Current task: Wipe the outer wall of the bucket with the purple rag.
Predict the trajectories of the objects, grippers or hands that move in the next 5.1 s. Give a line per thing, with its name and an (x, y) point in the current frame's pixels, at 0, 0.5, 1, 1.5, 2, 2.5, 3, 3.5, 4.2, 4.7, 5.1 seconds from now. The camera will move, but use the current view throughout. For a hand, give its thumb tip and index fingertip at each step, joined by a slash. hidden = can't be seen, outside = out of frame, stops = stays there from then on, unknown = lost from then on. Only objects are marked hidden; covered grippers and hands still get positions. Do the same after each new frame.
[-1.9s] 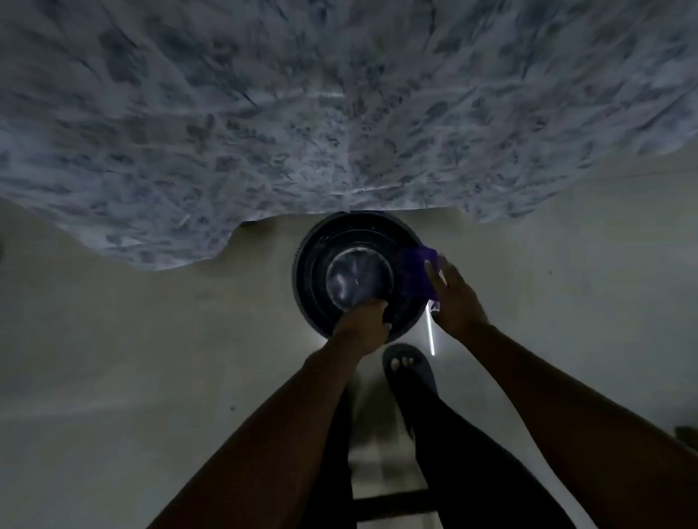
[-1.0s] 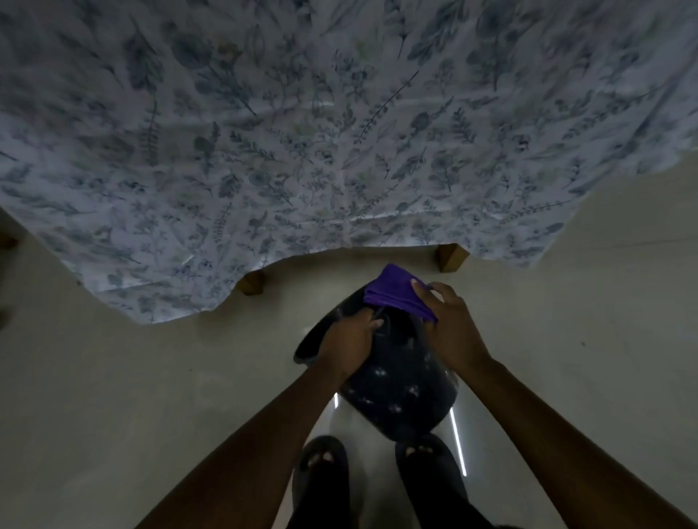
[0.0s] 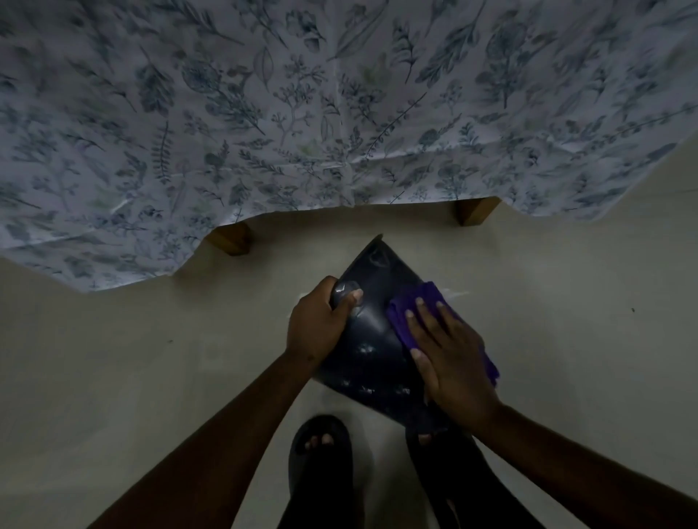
black plastic bucket: (387, 336) (389, 335) (390, 339) (380, 346) (387, 340) (391, 328) (389, 328) (390, 330) (388, 323) (383, 319) (379, 325)
purple rag: (425, 322) (420, 327) (419, 326) (425, 328) (411, 321) (415, 313) (410, 305) (432, 308) (407, 335) (407, 305) (400, 293)
left hand: (356, 288)/(346, 294) (357, 285)/(347, 292) (361, 281)/(349, 294) (358, 280)/(349, 295) (359, 263)/(355, 278) (357, 271)/(358, 270) (353, 273)/(354, 270) (357, 267)/(358, 266) (354, 264)/(343, 275) (347, 262)/(340, 272) (347, 264)/(341, 274)
right hand: (414, 345)/(410, 308) (408, 351)/(403, 315) (398, 345)/(412, 300) (417, 347)/(417, 310) (387, 348)/(394, 299) (391, 338)/(392, 299) (381, 327)/(393, 283) (431, 290)/(433, 264) (380, 374)/(373, 331) (386, 318)/(390, 278) (387, 265)/(392, 241)

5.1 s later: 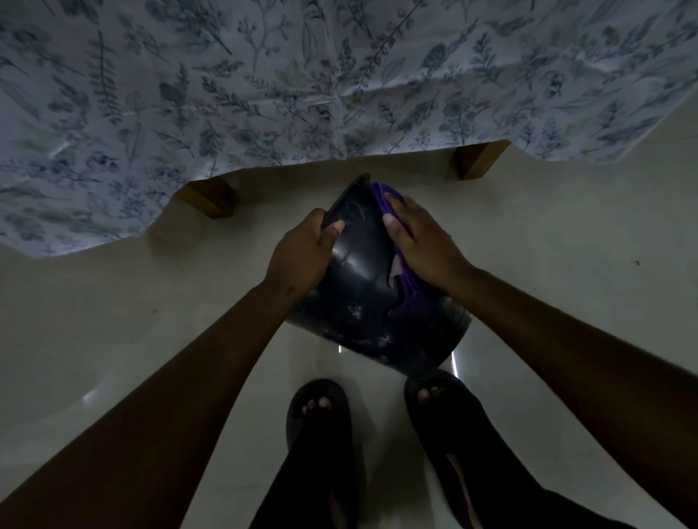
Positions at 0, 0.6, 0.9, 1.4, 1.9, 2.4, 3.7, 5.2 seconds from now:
black plastic bucket: (376, 284) (378, 277) (377, 277) (377, 271) (375, 273) (380, 269) (378, 280) (383, 256)
purple rag: (399, 249) (412, 252) (379, 302) (374, 297) (378, 293) (397, 255) (402, 246) (389, 266)
left hand: (339, 216)/(333, 229) (334, 221)/(327, 233) (338, 212)/(333, 227) (338, 201)/(334, 218) (336, 206)/(331, 223) (329, 207)/(332, 216) (348, 220)/(346, 205) (330, 215)/(328, 202)
right hand: (385, 218)/(390, 192) (403, 236)/(415, 202) (371, 332)/(351, 300) (361, 334)/(342, 299) (363, 334)/(345, 299) (378, 284)/(369, 244) (391, 248)/(393, 214) (380, 294)/(368, 256)

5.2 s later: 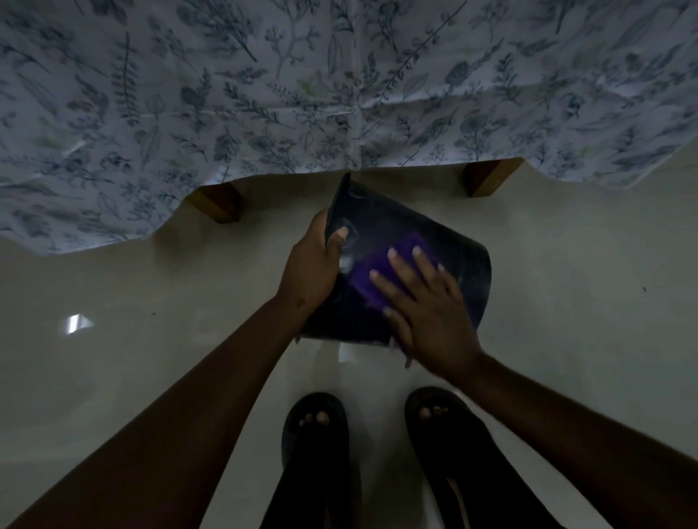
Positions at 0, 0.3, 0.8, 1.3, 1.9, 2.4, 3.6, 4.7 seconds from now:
black plastic bucket: (393, 270) (388, 273) (388, 279) (374, 310) (374, 310) (376, 301) (372, 309) (383, 279)
purple rag: (398, 281) (412, 254) (404, 256) (407, 270) (403, 266) (403, 271) (394, 274) (391, 295)
left hand: (342, 227)/(340, 213) (340, 220)/(340, 212) (341, 217)/(338, 215) (335, 236)/(340, 236) (336, 231)/(338, 232) (337, 241)/(337, 229) (340, 220)/(345, 231) (353, 218)/(353, 212)
right hand: (388, 309)/(378, 270) (416, 239)/(418, 213) (389, 270)/(399, 226) (402, 247)/(400, 226) (394, 234)/(396, 223) (400, 250)/(405, 222) (384, 278)/(382, 243) (376, 336)/(360, 295)

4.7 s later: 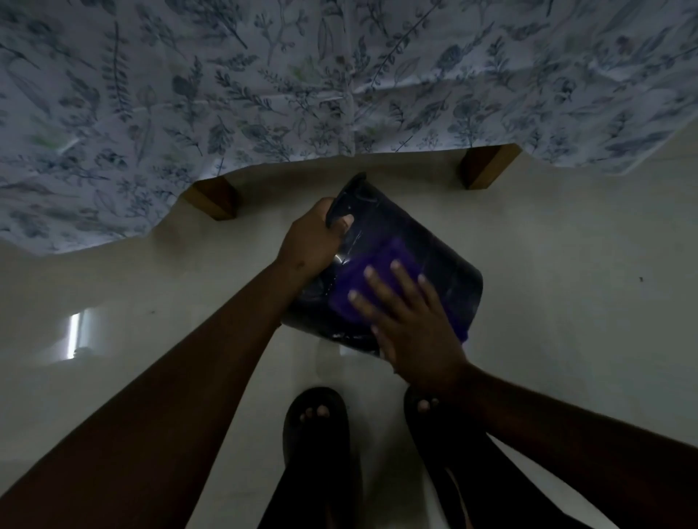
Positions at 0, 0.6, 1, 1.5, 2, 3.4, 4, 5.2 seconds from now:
black plastic bucket: (380, 273) (381, 276) (381, 272) (378, 282) (377, 286) (373, 290) (382, 282) (380, 282)
purple rag: (387, 289) (400, 253) (398, 286) (407, 273) (400, 251) (406, 257) (403, 257) (371, 286)
left hand: (348, 213)/(348, 206) (356, 204)/(346, 205) (348, 208)/(344, 199) (347, 210)/(346, 203) (346, 210)/(346, 204) (342, 217)/(343, 214) (339, 231)/(331, 225) (351, 212)/(350, 208)
right hand: (373, 329)/(357, 289) (392, 279)/(383, 240) (387, 321)/(374, 278) (392, 302)/(384, 260) (389, 271)/(385, 231) (412, 233)/(408, 216) (407, 245)/(414, 216) (371, 325)/(352, 286)

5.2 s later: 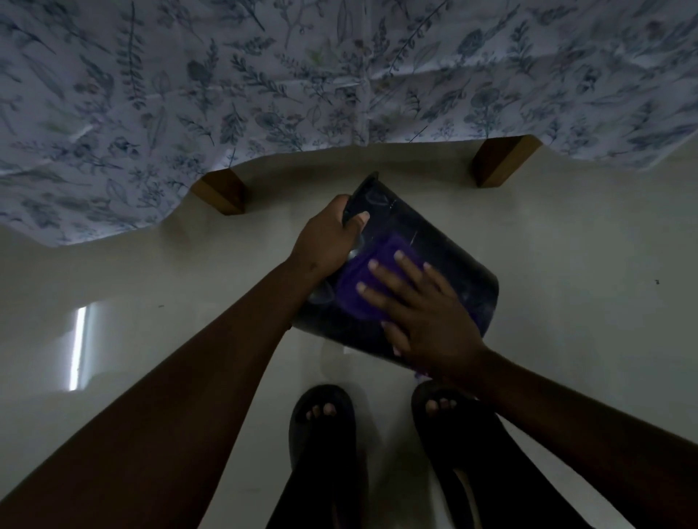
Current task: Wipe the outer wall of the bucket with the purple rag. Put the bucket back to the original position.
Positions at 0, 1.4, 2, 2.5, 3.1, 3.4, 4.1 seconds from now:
black plastic bucket: (393, 279) (401, 262) (398, 270) (392, 275) (409, 250) (408, 248) (371, 232)
purple rag: (384, 284) (409, 277) (407, 259) (417, 239) (405, 293) (412, 239) (484, 245)
left hand: (365, 208)/(363, 204) (366, 195)/(360, 196) (358, 205)/(354, 207) (361, 220)/(359, 209) (367, 217)/(362, 212) (362, 205)/(358, 202) (407, 309)/(409, 287)
right hand: (383, 323)/(364, 283) (401, 316)/(388, 279) (398, 293)/(388, 251) (419, 213)/(417, 190) (399, 333)/(382, 295) (407, 262)/(406, 222) (492, 217)/(496, 193)

